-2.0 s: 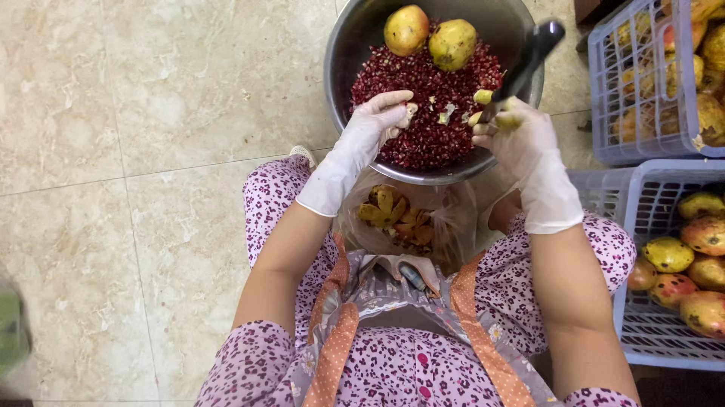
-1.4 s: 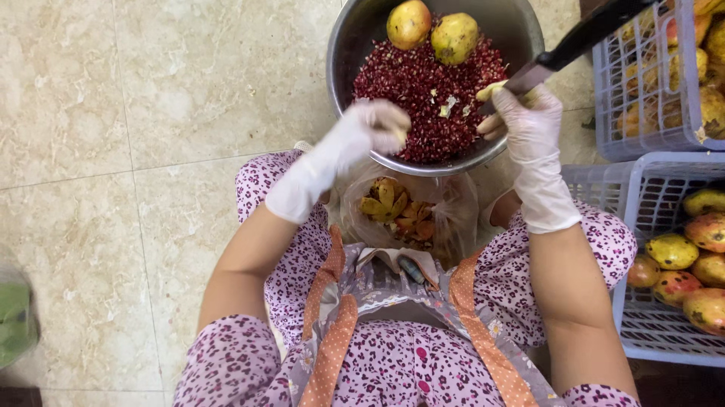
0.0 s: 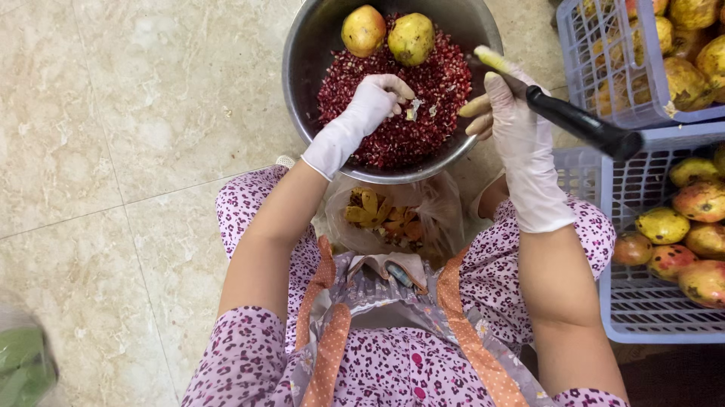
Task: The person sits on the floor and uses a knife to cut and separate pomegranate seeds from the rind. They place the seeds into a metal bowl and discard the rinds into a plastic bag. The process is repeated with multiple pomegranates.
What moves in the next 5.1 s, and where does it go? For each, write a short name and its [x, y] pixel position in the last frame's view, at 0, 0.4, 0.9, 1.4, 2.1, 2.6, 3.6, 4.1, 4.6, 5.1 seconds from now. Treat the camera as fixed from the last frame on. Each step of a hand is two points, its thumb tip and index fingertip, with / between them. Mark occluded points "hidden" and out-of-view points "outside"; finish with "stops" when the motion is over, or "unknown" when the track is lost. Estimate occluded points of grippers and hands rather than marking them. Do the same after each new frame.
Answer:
black-handled knife: [538, 101] [539, 99] [496, 123] [487, 116] [533, 103] [540, 98] [544, 103] [550, 97] [544, 107] [468, 106]
whitish membrane scraps: [412, 110] [404, 108] [394, 105] [376, 201] hidden hidden hidden hidden hidden hidden
left hand: [398, 101]/[412, 94] [402, 100]/[399, 97] [385, 84]/[392, 97] [382, 209]/[384, 206] [408, 93]/[411, 87] [427, 97]/[429, 94] [415, 94]/[418, 93] [429, 106]/[438, 106] [424, 93]/[421, 95] [411, 104]/[417, 97]
right hand: [490, 74]/[484, 53] [498, 67]/[491, 47] [466, 91]/[461, 55] [498, 131]/[505, 30] [559, 74]/[555, 22] [562, 66]/[561, 9] [551, 61]/[556, 25] [558, 45]/[558, 20] [551, 62]/[548, 42] [439, 113]/[464, 72]

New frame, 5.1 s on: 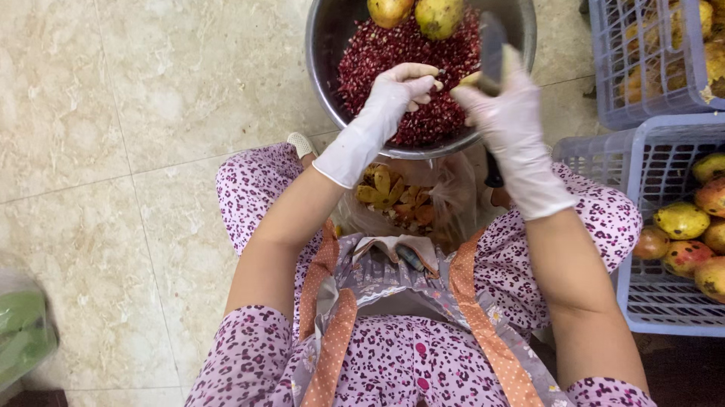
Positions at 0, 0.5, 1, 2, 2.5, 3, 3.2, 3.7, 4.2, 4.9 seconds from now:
black-handled knife: [492, 81] [479, 112] [468, 141] [440, 80] [434, 118] [452, 146] [447, 140] [426, 122] [420, 100] [423, 95]
orange-yellow pomegranate: [390, 8] hidden hidden [391, 48] [402, 87] [400, 75] [400, 79] [394, 98] [393, 80] [396, 73]
tiny pale pith bits: [437, 81] [401, 130] hidden hidden hidden hidden hidden hidden hidden hidden
left hand: [428, 79]/[435, 71] [393, 131]/[397, 127] [378, 203]/[366, 193] [379, 34]/[386, 29] [394, 89]/[400, 59] [411, 88]/[397, 39] [399, 76]/[397, 45] [362, 49]/[412, 77] [387, 86]/[384, 47] [415, 96]/[382, 40]
right hand: [460, 87]/[490, 44] [432, 91]/[441, 65] [465, 56]/[470, 52] [436, 101]/[449, 48] [425, 120]/[440, 63] [424, 109]/[432, 65] [423, 117]/[434, 66] [426, 118]/[421, 82] [420, 105]/[421, 61] [427, 110]/[425, 85]

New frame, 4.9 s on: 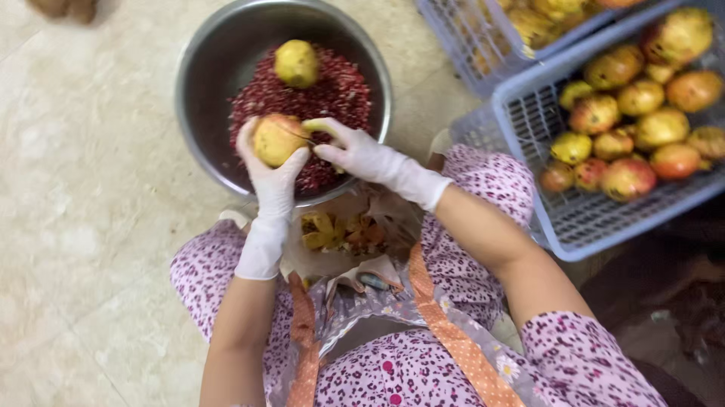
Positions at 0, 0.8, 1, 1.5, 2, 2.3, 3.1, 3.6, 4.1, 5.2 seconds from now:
black-handled knife: [317, 145] [333, 160] [332, 167] [349, 166] [369, 183] [356, 179] [358, 179] [361, 178] [363, 174] [367, 190]
orange-yellow pomegranate: [280, 140] [281, 150] [283, 155] [297, 157] [285, 160] [286, 158] [235, 147] stops
pomegranate rind cap: hidden hidden hidden hidden [302, 141] [308, 140] [306, 127] [312, 128] [314, 124] [307, 144]
left hand: [306, 151]/[255, 118] [290, 146]/[269, 125] [279, 149]/[279, 128] [286, 141]/[297, 134] [282, 148]/[282, 128] [303, 154]/[282, 130] [305, 141]/[297, 122] [299, 130]/[305, 131] [312, 150]/[305, 125] [294, 133]/[302, 133]
right hand: [325, 156]/[316, 135] [320, 160]/[311, 135] [323, 169]/[309, 126] [320, 154]/[315, 136] [324, 160]/[312, 136] [312, 160]/[306, 130] [316, 136]/[313, 155] [332, 122]/[320, 141] [336, 113]/[328, 136] [321, 145]/[312, 122]

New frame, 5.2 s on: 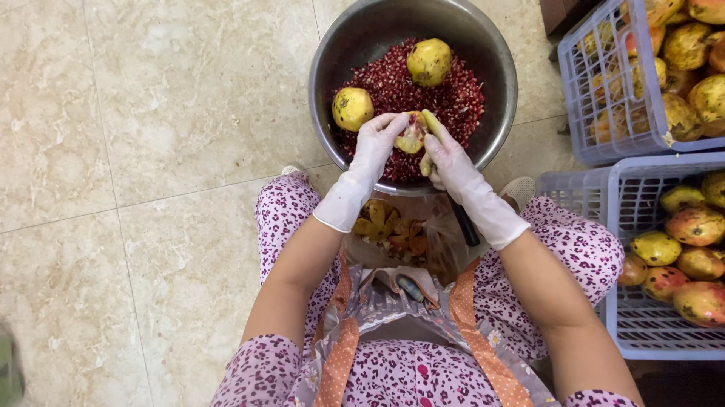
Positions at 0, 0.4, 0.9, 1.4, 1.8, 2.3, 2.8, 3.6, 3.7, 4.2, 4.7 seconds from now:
black-handled knife: [451, 196] [454, 203] [455, 189] [451, 199] [453, 201] [451, 198] [457, 203] [455, 192] [462, 190] [470, 182] [466, 189]
pomegranate rind cap: [412, 131] [414, 135] [421, 137] [417, 128] [411, 132] [413, 117] [409, 110] [408, 112] [403, 110] [404, 230] [404, 230]
left hand: [404, 117]/[410, 119] [410, 121]/[416, 121] [412, 127]/[417, 134] [409, 125]/[413, 128] [409, 120]/[404, 124] [408, 126]/[403, 117] [400, 125]/[396, 119] [402, 125]/[397, 122] [398, 123]/[393, 120] [382, 164]/[365, 133] [372, 120]/[357, 86]
right hand: [429, 137]/[426, 114] [424, 137]/[425, 109] [441, 122]/[419, 124] [430, 143]/[429, 120] [427, 139]/[417, 124] [430, 138]/[427, 118] [436, 138]/[445, 119] [439, 130]/[428, 120] [449, 122]/[439, 117] [464, 113]/[448, 123] [452, 129]/[437, 121]

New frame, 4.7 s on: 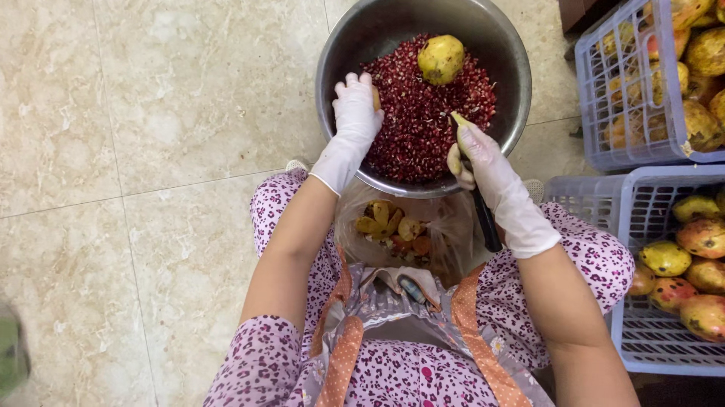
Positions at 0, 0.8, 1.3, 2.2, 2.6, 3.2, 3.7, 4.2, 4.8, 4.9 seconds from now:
black-handled knife: [475, 190] [468, 208] [457, 189] [464, 204] [452, 186] [457, 198] [451, 185] [454, 192] [458, 199] [456, 200]
orange-yellow pomegranate: [365, 98] [404, 116] [404, 125] [408, 115] [408, 121] [410, 107] [411, 113] [403, 116] [411, 111] [409, 113]
left hand: [380, 115]/[366, 79] [417, 106]/[409, 85] [412, 107]/[415, 97] [415, 102]/[402, 88] [395, 88]/[410, 91] [397, 88]/[395, 88] [416, 98]/[410, 87] [384, 83]/[414, 100] [404, 98]/[408, 87] [414, 103]/[409, 86]
right hand: [464, 128]/[447, 119] [433, 153]/[431, 124] [429, 160]/[433, 113] [427, 153]/[427, 117] [429, 162]/[436, 116] [427, 154]/[423, 122] [427, 149]/[432, 115] [431, 154]/[439, 112] [431, 148]/[421, 125] [429, 151]/[425, 124]

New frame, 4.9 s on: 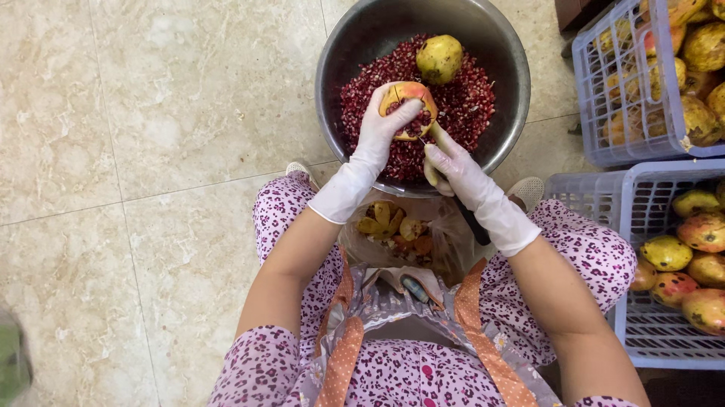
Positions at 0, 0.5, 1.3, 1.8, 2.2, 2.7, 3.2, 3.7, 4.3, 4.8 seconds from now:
black-handled knife: [457, 197] [457, 196] [457, 196] [452, 162] [447, 131] [458, 193] [450, 176] [445, 177] [440, 177] [462, 194]
orange-yellow pomegranate: [408, 111] [404, 115] [411, 106] [406, 104] [404, 106] [409, 106] [410, 110] [401, 111] [423, 117] [415, 123]
left hand: [412, 101]/[408, 84] [387, 84]/[414, 101] [417, 102]/[399, 84] [397, 89]/[400, 76] [378, 80]/[412, 92] [399, 93]/[397, 77] [406, 91]/[405, 80] [385, 78]/[423, 104] [432, 120]/[403, 94] [394, 92]/[414, 106]
right hand: [428, 148]/[424, 122] [427, 151]/[436, 106] [430, 142]/[425, 115] [424, 145]/[437, 100] [432, 139]/[439, 100] [433, 143]/[421, 119] [426, 149]/[438, 105] [435, 139]/[435, 106] [445, 96]/[426, 107] [415, 120]/[428, 110]

